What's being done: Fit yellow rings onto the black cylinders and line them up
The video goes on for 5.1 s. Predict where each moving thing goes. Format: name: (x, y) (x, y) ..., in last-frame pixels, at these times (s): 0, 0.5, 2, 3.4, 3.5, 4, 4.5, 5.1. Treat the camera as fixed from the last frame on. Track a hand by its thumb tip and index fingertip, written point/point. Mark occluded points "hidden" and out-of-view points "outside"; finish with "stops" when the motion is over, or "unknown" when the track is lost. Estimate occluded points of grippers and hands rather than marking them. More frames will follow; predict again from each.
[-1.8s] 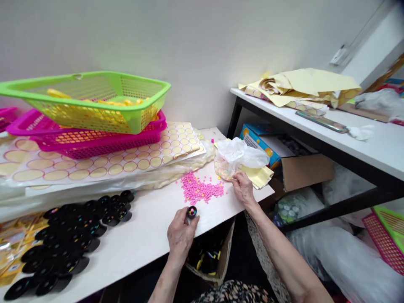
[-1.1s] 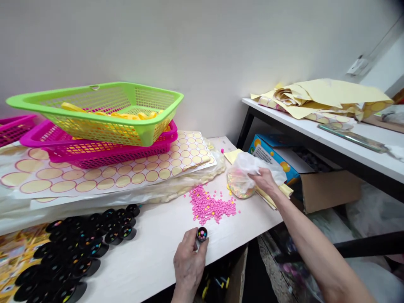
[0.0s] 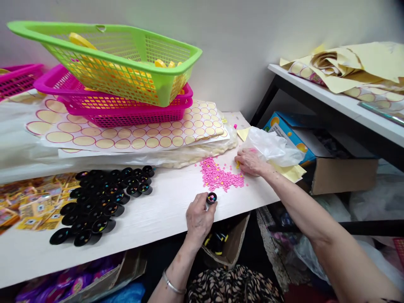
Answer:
black cylinder: (211, 199) (212, 199) (211, 199) (209, 199) (210, 202) (220, 215) (235, 242) hidden
yellow ring: (238, 165) (219, 190) (214, 196) (210, 197) (211, 196) (225, 211) (243, 241) (252, 253)
left hand: (213, 203)/(211, 196) (215, 204)/(213, 197) (211, 194)/(212, 199) (213, 196)/(203, 190) (216, 200)/(209, 195) (231, 222)/(225, 207) (246, 257)/(246, 233) (257, 269)/(258, 249)
right hand: (242, 164)/(239, 165) (224, 191)/(221, 187) (209, 203)/(209, 200) (215, 190)/(214, 196) (217, 190)/(216, 196) (235, 211)/(229, 214) (243, 216)/(232, 227) (260, 273)/(237, 241)

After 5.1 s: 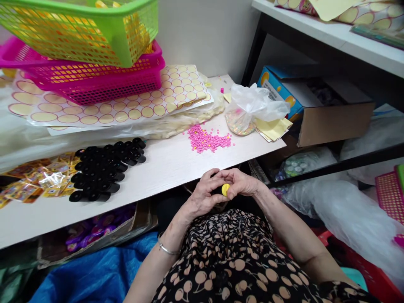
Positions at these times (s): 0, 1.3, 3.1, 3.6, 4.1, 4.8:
yellow ring: (225, 189) (216, 205) hidden hidden hidden hidden
green plastic basket: (82, 27) (82, 27) outside outside outside (220, 67)
pile of pink beads: (207, 140) (207, 140) (207, 140) (195, 138) (191, 136) (194, 132)
pile of yellow rings: (88, 38) (88, 38) (91, 26) (97, 26) (104, 25) (211, 96)
left hand: (229, 200)/(232, 188) (221, 216)/(222, 201) outside unknown
right hand: (228, 199)/(213, 183) (215, 213)/(206, 196) (227, 144)/(227, 144) (197, 130)/(207, 126) (196, 115)/(198, 120) (246, 72)/(244, 69)

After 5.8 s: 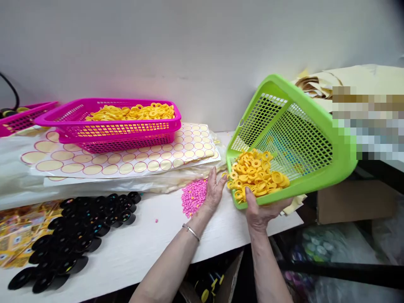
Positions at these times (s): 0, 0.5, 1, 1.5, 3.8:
green plastic basket: (287, 141) (265, 136) (279, 129) (309, 129) hidden
pile of yellow rings: (255, 174) (240, 172) (233, 176) (231, 179) (238, 199)
left hand: (225, 177)/(215, 167) (232, 186)/(224, 169) (226, 185)/(220, 169) (226, 183)/(219, 169) (230, 186)/(232, 180)
right hand: (246, 189)/(289, 188) (232, 188)/(276, 182) (248, 173)/(287, 168) (284, 160)/(305, 160) (255, 293)/(253, 292)

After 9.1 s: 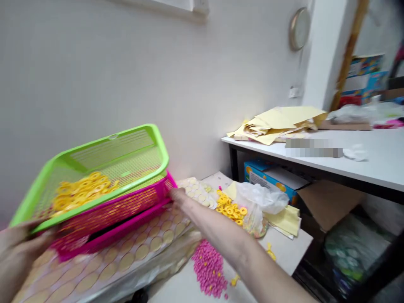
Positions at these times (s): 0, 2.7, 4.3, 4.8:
stacked pink plastic baskets: (114, 221) hidden (123, 214) (125, 215)

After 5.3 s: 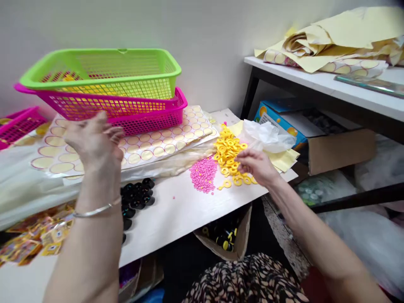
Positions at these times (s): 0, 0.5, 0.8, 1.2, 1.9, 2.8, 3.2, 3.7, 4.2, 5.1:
black cylinder: hidden hidden hidden hidden hidden (148, 201) (151, 201) (207, 208) stops
single pink bead: (174, 198) (174, 198) (174, 198) (185, 202) (203, 214) hidden hidden hidden hidden hidden
right hand: (238, 162)/(237, 158) (228, 191)/(221, 189) (230, 191)/(225, 188) (227, 190)/(226, 187) (208, 215)/(203, 215) (225, 205)/(223, 204) (222, 202)/(220, 206) (215, 205)/(213, 208) (212, 208)/(208, 212) (229, 192)/(226, 187)

